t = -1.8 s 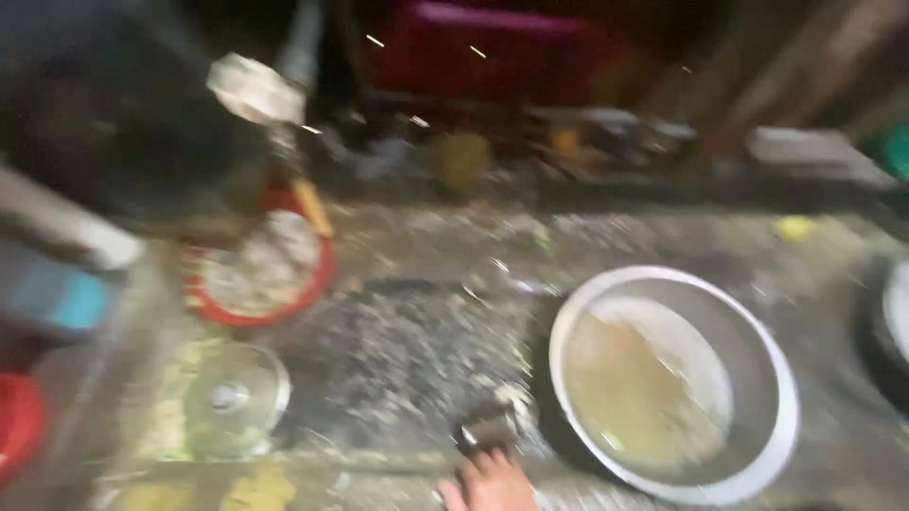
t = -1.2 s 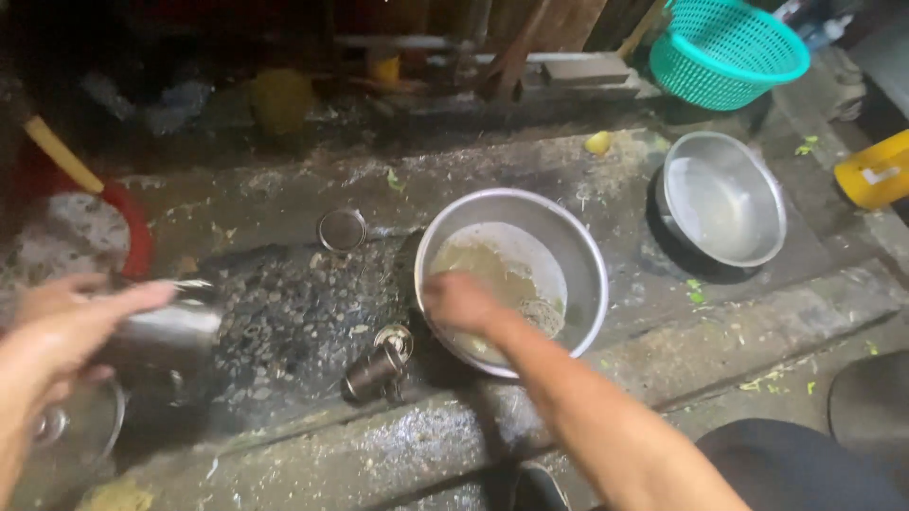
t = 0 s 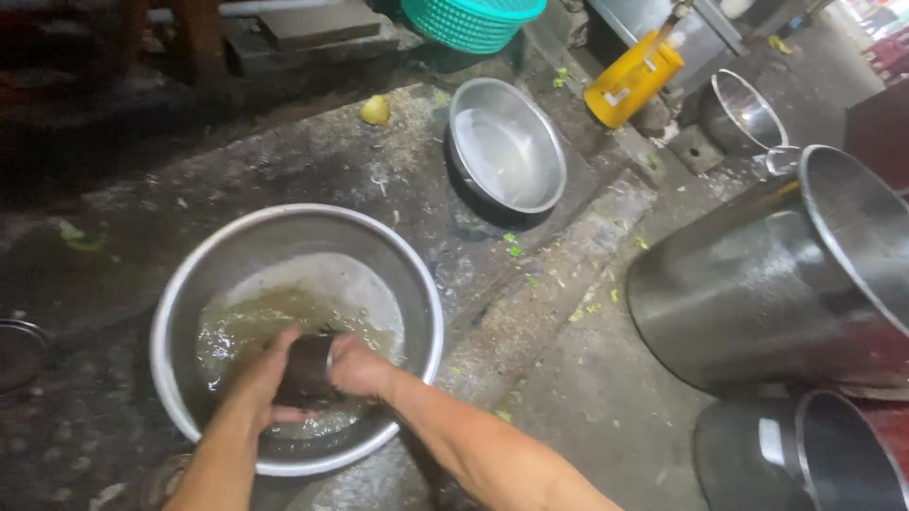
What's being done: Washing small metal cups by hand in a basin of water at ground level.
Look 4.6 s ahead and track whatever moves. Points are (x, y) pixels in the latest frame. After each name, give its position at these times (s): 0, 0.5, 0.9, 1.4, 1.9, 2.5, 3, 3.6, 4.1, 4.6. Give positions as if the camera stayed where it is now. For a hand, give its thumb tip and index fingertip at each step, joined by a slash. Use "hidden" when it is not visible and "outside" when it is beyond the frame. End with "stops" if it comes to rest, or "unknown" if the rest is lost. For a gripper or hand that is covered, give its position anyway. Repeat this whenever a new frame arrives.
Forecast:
large steel strainer cup: (308, 369) (306, 365) (304, 357) (301, 350) (306, 363) (306, 358) (315, 350) (277, 347) (296, 350) (314, 353)
left hand: (309, 326)/(302, 351) (304, 317)/(280, 340) (299, 314)/(277, 329) (277, 308)/(268, 322) (304, 323)/(297, 331) (318, 317)/(312, 324) (314, 304)/(307, 307) (266, 305)/(252, 301) (308, 317)/(291, 302) (282, 319)/(291, 332)
right hand: (339, 372)/(335, 373) (309, 373)/(316, 367) (273, 365)/(280, 360) (317, 365)/(322, 361) (312, 368)/(311, 361) (324, 390)/(323, 391) (328, 369)/(324, 360) (342, 357)/(339, 345) (345, 339)/(339, 344) (346, 332)/(345, 333)

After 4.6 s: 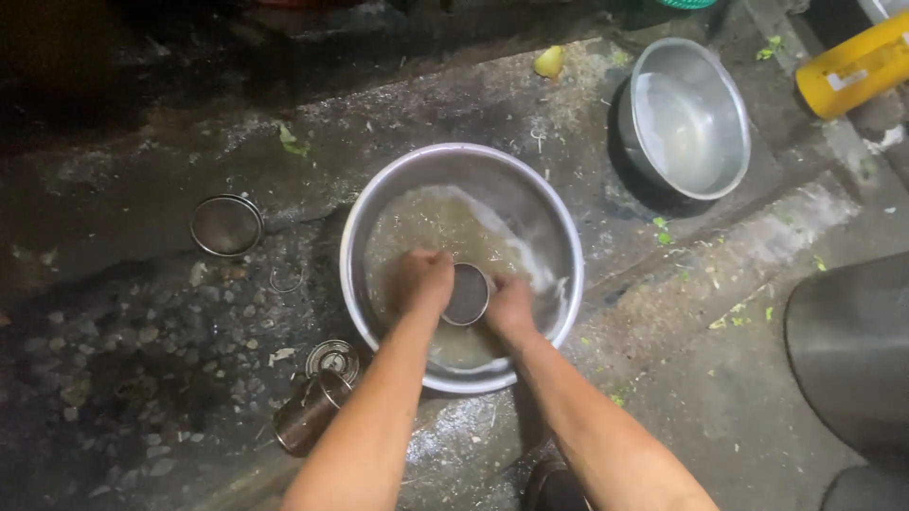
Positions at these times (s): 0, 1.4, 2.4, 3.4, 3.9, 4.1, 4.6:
large steel strainer cup: (460, 292) hidden (465, 294) (445, 287) (443, 275) (447, 266) (460, 265)
grey-beige mesh scrubbing rag: hidden hidden hidden hidden (495, 305) (533, 252) (496, 271)
left hand: (440, 254)/(443, 268) (424, 244)/(451, 263) (482, 262)/(461, 275) (432, 242)/(413, 257) (460, 305)/(433, 251) (441, 237)/(417, 235) (428, 238)/(438, 257)
right hand: (480, 281)/(477, 282) (447, 259)/(447, 250) (484, 261)/(481, 273) (493, 264)/(491, 265) (499, 311)/(489, 297) (540, 263)/(524, 240) (514, 298)/(471, 285)

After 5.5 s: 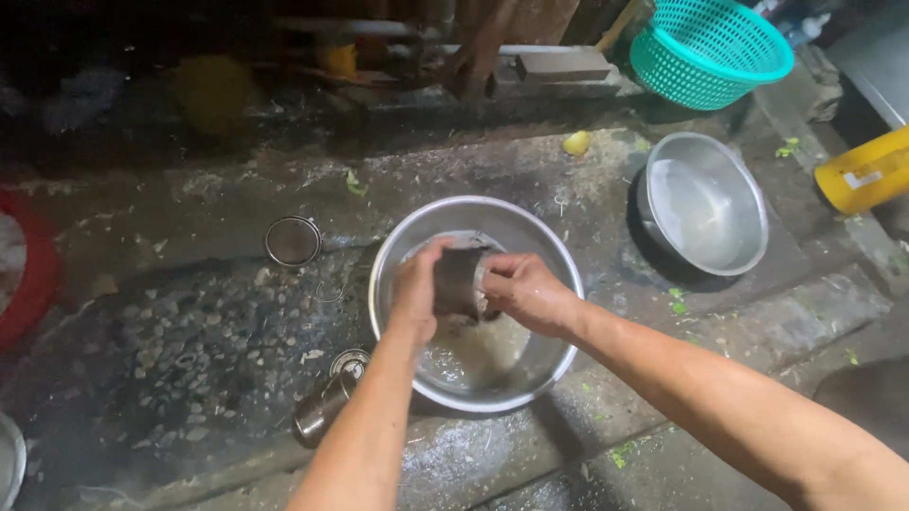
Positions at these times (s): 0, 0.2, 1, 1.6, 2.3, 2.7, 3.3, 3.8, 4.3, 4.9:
large steel strainer cup: (460, 282) (481, 287) (331, 246) (255, 362) stops
small steel strainer cup: (324, 407) (324, 407) (324, 407) (324, 407) (326, 412) (335, 388) (394, 358) (409, 334) (404, 324) (446, 332)
grey-beige mesh scrubbing rag: (484, 282) (484, 284) (485, 289) (492, 297) (501, 303) (506, 305) (423, 320) (455, 338) (437, 312) hidden
left hand: (447, 239)/(458, 235) (460, 239)/(467, 231) (291, 220)/(282, 222) (308, 292)/(282, 268) (357, 413)/(349, 373) (371, 395)/(347, 350) (398, 347)/(411, 325) (428, 307)/(422, 299) (401, 296)/(406, 294) (453, 296)/(452, 309)
right hand: (483, 291)/(481, 290) (470, 297)/(470, 299) (497, 288)/(488, 292) (504, 326)/(504, 322) (501, 322)/(499, 313) (509, 319)/(506, 317) (445, 336)/(401, 306) (453, 355)/(435, 344) (448, 319)/(419, 286) (466, 358)/(457, 365)

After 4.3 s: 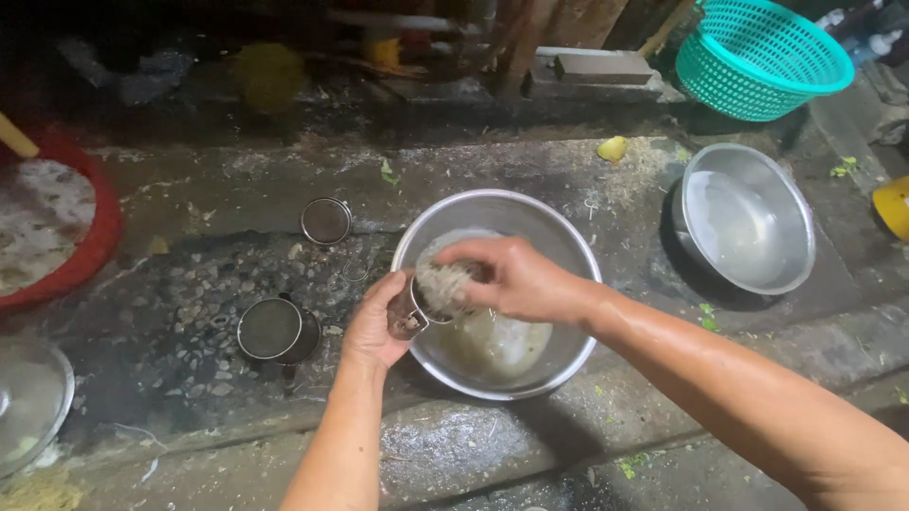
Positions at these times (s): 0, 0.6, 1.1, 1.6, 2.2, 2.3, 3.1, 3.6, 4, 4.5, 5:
small steel strainer cup: (418, 304) (457, 318) (470, 294) (480, 295) (459, 274) (445, 268) (466, 303) (459, 302) (475, 295) (470, 301) (461, 301)
grey-beige mesh scrubbing rag: (445, 285) hidden hidden hidden (498, 303) (501, 300) hidden hidden hidden (493, 287) (484, 293)
left hand: (415, 272)/(420, 271) (466, 280)/(465, 294) (454, 251)/(452, 260) (465, 267)/(476, 274) (456, 254)/(453, 253) (442, 245)/(439, 243) (450, 278)/(455, 289) (463, 265)/(474, 278) (475, 267)/(478, 275) (470, 272)/(472, 271) (438, 275)/(459, 274)
right hand: (455, 293)/(430, 259) (472, 337)/(462, 344) (475, 312)/(481, 317) (463, 313)/(472, 315) (507, 293)/(498, 279) (518, 295)/(508, 279) (482, 322)/(468, 318) (480, 323)/(484, 327) (481, 315)/(480, 315) (477, 296)/(468, 274) (468, 303)/(469, 289)

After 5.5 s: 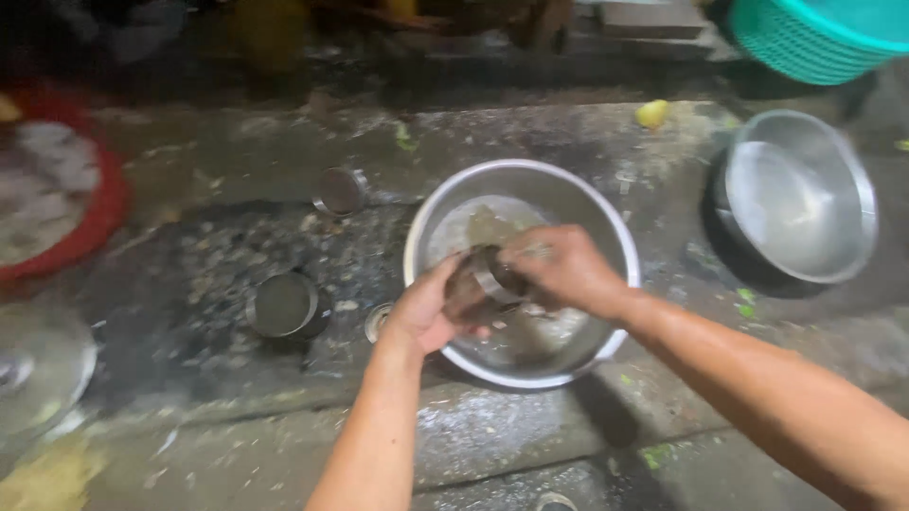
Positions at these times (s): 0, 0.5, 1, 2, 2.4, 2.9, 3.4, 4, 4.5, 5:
small steel strainer cup: (480, 284) (381, 210) (330, 229) (328, 259) stops
round steel strainer lid with chain: (381, 324) (381, 324) (381, 324) (395, 326) (400, 326) (392, 324) (495, 287) (491, 288) (490, 279) (494, 289)
grey-beige mesh scrubbing rag: (531, 257) (533, 254) (534, 283) (549, 282) (540, 286) hidden hidden (552, 278) (517, 287) (515, 294)
left hand: (466, 248)/(489, 256) (408, 235)/(343, 195) (354, 257)/(321, 256) (414, 336)/(413, 323) (355, 292)/(378, 307) (335, 226)/(385, 265) (407, 257)/(389, 237) (483, 290)/(486, 282) (487, 282)/(488, 274) (486, 290)/(495, 281)
right hand: (505, 265)/(505, 257) (527, 265)/(530, 243) (536, 302)/(524, 286) (543, 306)/(540, 297) (540, 306)/(545, 303) (462, 308)/(455, 268) (494, 302)/(476, 252) (541, 308)/(534, 272) (517, 300)/(503, 291) (522, 303)/(503, 297)

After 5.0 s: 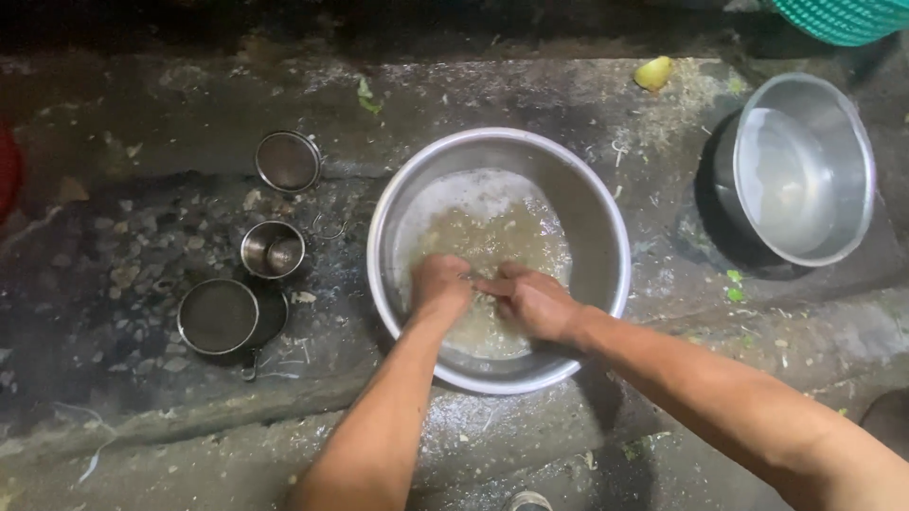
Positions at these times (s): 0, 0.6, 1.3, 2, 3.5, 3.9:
round steel strainer lid with chain: (470, 284) (474, 288) (478, 293) (480, 290) (525, 185) (495, 250)
left hand: (462, 285)/(472, 273) (465, 291)/(464, 285) (457, 281)/(463, 270) (461, 291)/(476, 273) (492, 205)/(491, 157) (478, 239)/(484, 215)
right hand: (502, 302)/(481, 294) (501, 302)/(475, 285) (510, 302)/(478, 281) (505, 301)/(472, 276) (479, 280)/(476, 282) (482, 248)/(480, 252)

